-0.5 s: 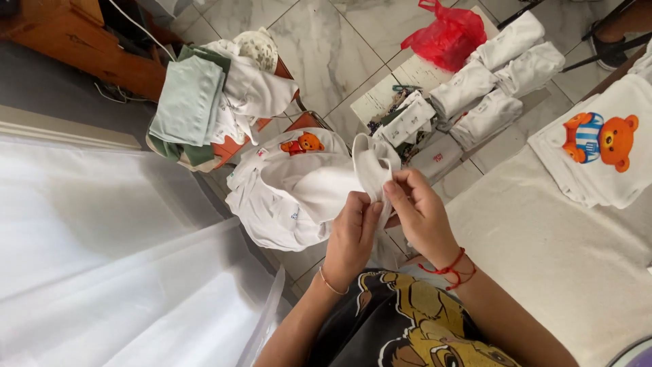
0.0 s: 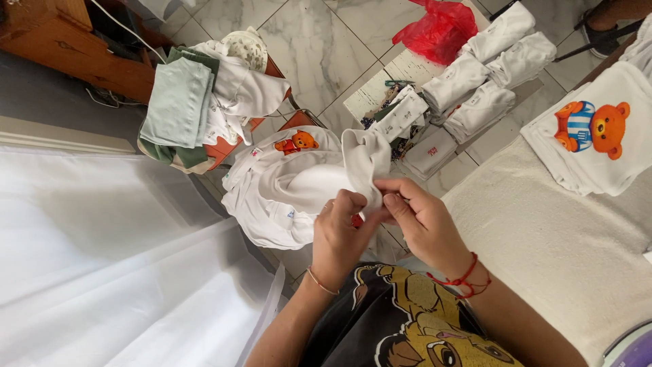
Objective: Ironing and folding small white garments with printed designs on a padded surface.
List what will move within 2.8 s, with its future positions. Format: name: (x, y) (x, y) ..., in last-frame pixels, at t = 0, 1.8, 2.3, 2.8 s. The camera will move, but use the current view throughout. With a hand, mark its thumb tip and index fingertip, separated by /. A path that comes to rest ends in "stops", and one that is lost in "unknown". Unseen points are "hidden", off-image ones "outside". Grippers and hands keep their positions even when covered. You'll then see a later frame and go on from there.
small white garment: (346, 178) (397, 95) (396, 217) (509, 107)
left hand: (388, 212)/(362, 208) outside (280, 203)/(288, 208) (292, 125)/(306, 91)

